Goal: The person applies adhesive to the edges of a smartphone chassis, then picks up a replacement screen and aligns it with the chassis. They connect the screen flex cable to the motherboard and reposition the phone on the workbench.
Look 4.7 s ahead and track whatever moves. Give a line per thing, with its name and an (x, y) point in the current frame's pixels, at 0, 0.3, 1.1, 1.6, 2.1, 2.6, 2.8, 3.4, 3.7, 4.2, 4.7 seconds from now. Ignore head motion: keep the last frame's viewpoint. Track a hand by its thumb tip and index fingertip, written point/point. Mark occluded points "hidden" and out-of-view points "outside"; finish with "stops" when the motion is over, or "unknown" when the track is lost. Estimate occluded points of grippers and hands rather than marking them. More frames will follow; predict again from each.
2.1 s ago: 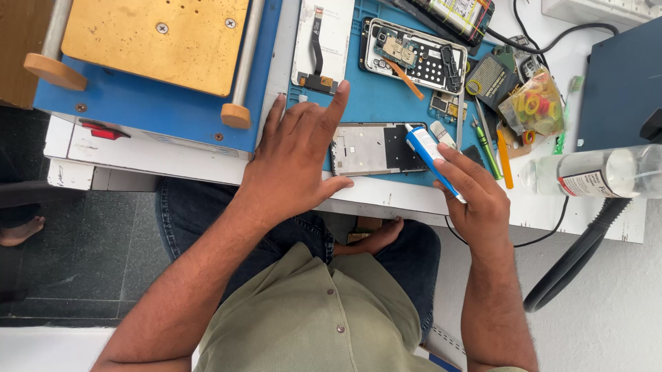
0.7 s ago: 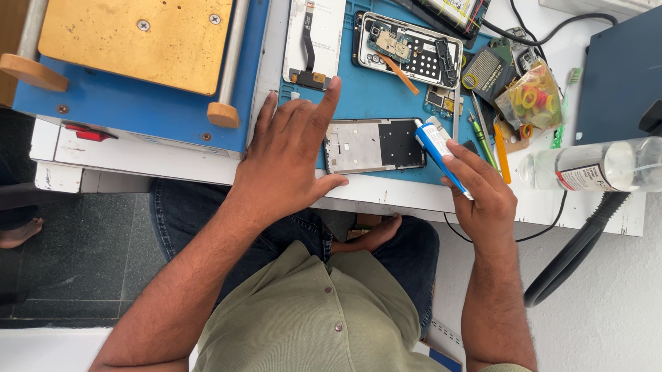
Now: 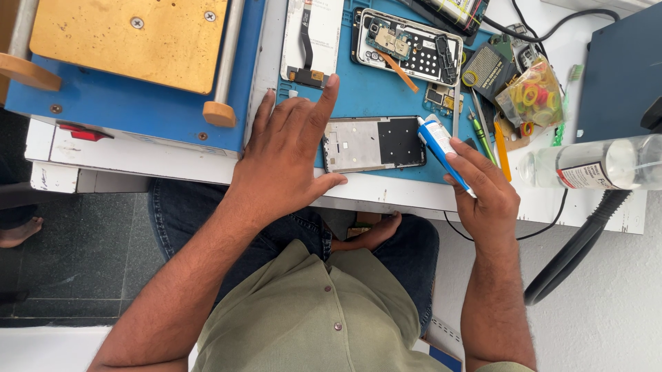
blue and white T-7000 glue tube: (445, 153) (448, 149) (527, 143) (506, 143) (496, 147) (494, 147) (493, 146) (489, 142) (485, 142) (483, 144) (485, 147)
right hand: (443, 174)/(447, 155) (448, 169)/(456, 149) (550, 147)/(551, 138) (534, 140)/(526, 130) (521, 148)/(517, 134) (519, 150)/(513, 135) (517, 149)/(513, 133) (511, 149)/(511, 131) (502, 149)/(501, 131) (499, 150)/(498, 131) (504, 153)/(501, 136)

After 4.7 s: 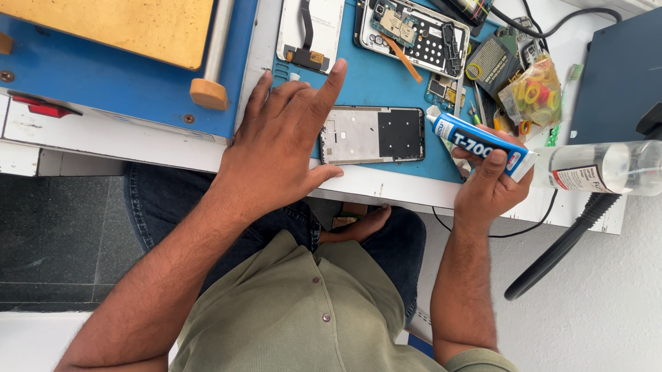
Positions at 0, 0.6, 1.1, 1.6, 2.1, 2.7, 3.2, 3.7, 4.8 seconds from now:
blue and white T-7000 glue tube: (482, 145) (481, 150) (480, 151) (501, 146) (504, 173) (473, 199) (475, 200) (480, 205) (390, 202)
left hand: (342, 175)/(335, 76) (339, 175)/(330, 74) (336, 177)/(328, 74) (334, 180)/(329, 75) (323, 180)/(320, 77) (318, 191)/(308, 78) (320, 192)/(310, 81) (326, 190)/(316, 73) (334, 211)/(331, 103)
right hand: (501, 152)/(498, 133) (504, 158)/(501, 139) (503, 159)/(499, 140) (527, 161)/(523, 138) (536, 191)/(527, 166) (502, 210)/(498, 190) (504, 211)/(501, 191) (513, 214)/(509, 195) (396, 223)/(416, 214)

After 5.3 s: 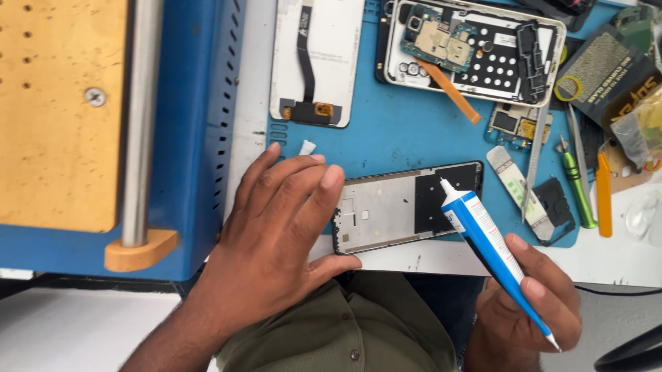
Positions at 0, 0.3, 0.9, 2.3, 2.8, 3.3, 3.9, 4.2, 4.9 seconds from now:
blue and white T-7000 glue tube: (492, 253) (464, 252) (457, 250) (487, 240) (568, 226) (499, 265) (316, 289) (291, 292) (289, 295)
silver and black phone chassis: (407, 208) (408, 207) (406, 207) (409, 206) (406, 206) (415, 231) stops
left hand: (358, 270)/(335, 173) (356, 270)/(335, 174) (355, 273)/(330, 175) (348, 269)/(319, 159) (346, 241)/(319, 138) (339, 227)/(328, 190) (297, 286)/(334, 240) (272, 281)/(316, 237) (278, 294)/(318, 254)
right hand: (511, 284)/(540, 273) (476, 279)/(505, 275) (464, 275)/(488, 275) (509, 282)/(532, 259) (616, 266)/(609, 233) (506, 274)/(484, 250) (383, 285)/(373, 270) (492, 271)/(500, 259) (469, 252)/(486, 231)

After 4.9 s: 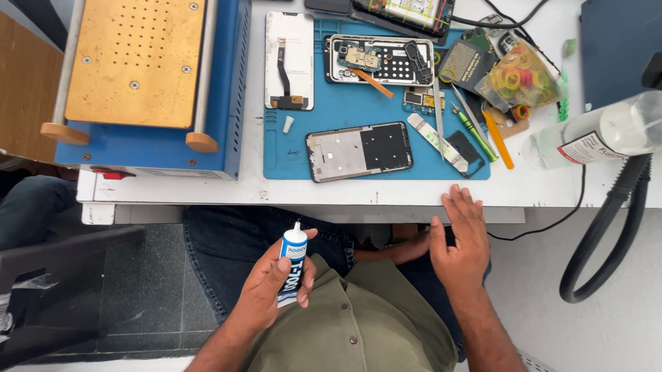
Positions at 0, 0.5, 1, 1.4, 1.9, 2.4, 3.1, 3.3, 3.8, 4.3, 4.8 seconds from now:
blue and white T-7000 glue tube: (292, 266) (269, 263) (261, 270) (250, 290) (240, 309) (292, 206) (386, 54) (388, 56) (386, 55) stops
small white glue cap: (288, 124) (288, 124) (288, 124) (310, 105) (338, 83) (365, 61) (443, 26) (438, 31) (436, 33) (435, 31) (417, 41)
left hand: (282, 258)/(312, 235) (264, 256)/(294, 237) (265, 265)/(289, 241) (258, 280)/(283, 251) (245, 298)/(269, 267) (301, 222)/(310, 189) (389, 78)/(387, 32) (389, 83)/(388, 38) (389, 81)/(385, 37) (388, 82)/(382, 31) (385, 76)/(384, 27)
right hand: (436, 219)/(443, 197) (440, 213)/(442, 197) (309, 124)/(282, 116) (303, 129)/(290, 124) (298, 124)/(292, 122) (372, 70)/(369, 61) (454, 24)/(453, 9) (449, 32)/(451, 14) (447, 32)/(444, 18) (445, 33)/(446, 17) (426, 42)/(427, 32)

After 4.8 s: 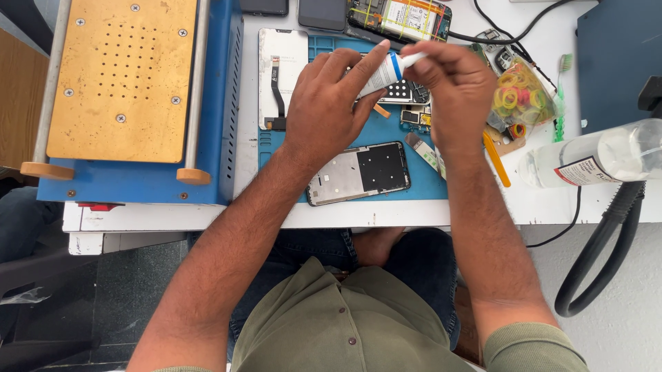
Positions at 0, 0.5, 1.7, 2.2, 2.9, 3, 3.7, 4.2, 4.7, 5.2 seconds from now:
blue and white T-7000 glue tube: (381, 74) (381, 74) (404, 79) (414, 76) (472, 81) (471, 82) (458, 89) stops
small white glue cap: (415, 59) (413, 63) (451, 64) (468, 76) (483, 119) (481, 121) (458, 132) stops
replacement screen with flex cable: (282, 79) (282, 79) (282, 79) (282, 79) (282, 79) (282, 79) (282, 79) (282, 79) (285, 78) (342, 102)
left hand: (382, 92)/(381, 44) (380, 92)/(382, 45) (392, 88)/(418, 60) (382, 88)/(404, 59) (365, 69)/(386, 35) (364, 71)/(384, 39) (372, 129)/(388, 99) (322, 132)/(292, 82) (301, 115)/(265, 46) (325, 161)/(270, 85)
right hand: (423, 59)/(424, 48) (425, 64)/(421, 56) (446, 75)/(430, 68) (457, 70)/(437, 63) (474, 116)/(486, 94) (470, 122)/(486, 96) (451, 157)/(456, 139) (446, 158)/(452, 141) (439, 161)/(443, 146) (447, 160)/(448, 148)

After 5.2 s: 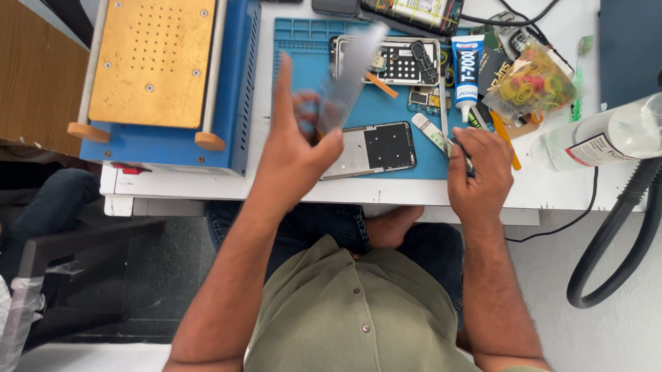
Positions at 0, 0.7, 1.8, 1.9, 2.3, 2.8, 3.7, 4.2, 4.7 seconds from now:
replacement screen with flex cable: (349, 81) (443, 168) (400, 238) (396, 242) (402, 263) (426, 246) (398, 250) (409, 242) (428, 220)
left hand: (334, 140)/(284, 68) (410, 234)/(387, 150) (378, 218)/(382, 215) (373, 211)/(376, 209) (347, 217)/(349, 211) (394, 309)/(373, 226) (372, 275)/(366, 286) (381, 268)/(385, 280) (388, 244)/(390, 263)
right hand: (455, 144)/(457, 132) (460, 210)/(426, 165) (402, 258)/(378, 246) (401, 262)/(375, 251) (421, 284)/(395, 276) (449, 253)/(412, 233) (498, 222)/(493, 206) (452, 270)/(420, 221) (467, 255)/(405, 204)

